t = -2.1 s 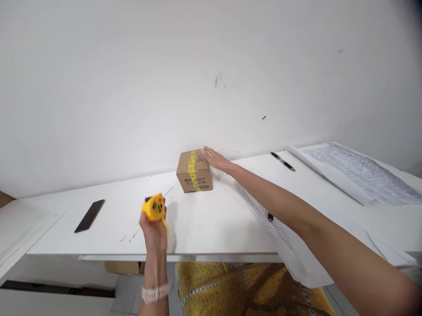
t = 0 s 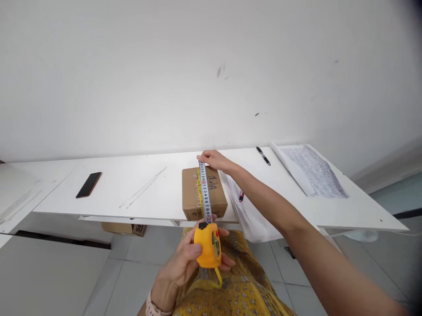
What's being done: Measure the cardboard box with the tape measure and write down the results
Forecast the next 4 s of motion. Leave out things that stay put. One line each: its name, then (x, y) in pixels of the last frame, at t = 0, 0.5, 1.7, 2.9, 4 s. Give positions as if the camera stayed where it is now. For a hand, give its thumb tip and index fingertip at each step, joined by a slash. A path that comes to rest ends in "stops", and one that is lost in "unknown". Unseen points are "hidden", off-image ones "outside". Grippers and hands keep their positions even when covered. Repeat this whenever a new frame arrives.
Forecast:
yellow tape measure: (208, 244) (213, 247) (167, 199) stops
left hand: (203, 248)/(217, 224) (209, 246)/(217, 224) (161, 192)/(172, 191) (163, 194)/(175, 193) (165, 195)/(177, 192)
right hand: (197, 157)/(206, 163) (196, 165)/(203, 170) (223, 189)/(225, 196) (223, 194)/(224, 197) (224, 195)/(227, 201)

